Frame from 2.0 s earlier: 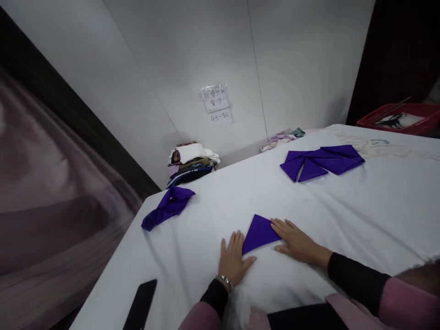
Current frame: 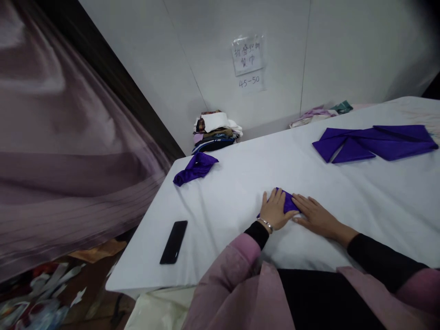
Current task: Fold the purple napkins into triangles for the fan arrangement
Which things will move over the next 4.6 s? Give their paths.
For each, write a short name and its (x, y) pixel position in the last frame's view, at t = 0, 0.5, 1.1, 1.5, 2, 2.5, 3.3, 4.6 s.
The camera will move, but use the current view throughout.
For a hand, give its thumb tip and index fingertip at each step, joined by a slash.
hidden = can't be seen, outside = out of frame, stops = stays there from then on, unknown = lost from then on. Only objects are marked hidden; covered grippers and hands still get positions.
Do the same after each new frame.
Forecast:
purple napkin folded into a triangle: (280, 204) (280, 204) (280, 204) (280, 204) (280, 204) (280, 204) (290, 192) (288, 210)
left hand: (291, 210)/(283, 193) (294, 212)/(287, 194) (295, 215)/(288, 193) (298, 214)/(287, 194) (293, 214)/(288, 193) (290, 203)/(283, 190) (284, 190)/(282, 188) (302, 225)/(301, 208)
right hand: (293, 220)/(290, 198) (293, 219)/(290, 197) (286, 214)/(284, 193) (303, 219)/(298, 198) (284, 214)/(282, 193) (298, 219)/(295, 197) (299, 196)/(293, 191) (322, 202)/(314, 191)

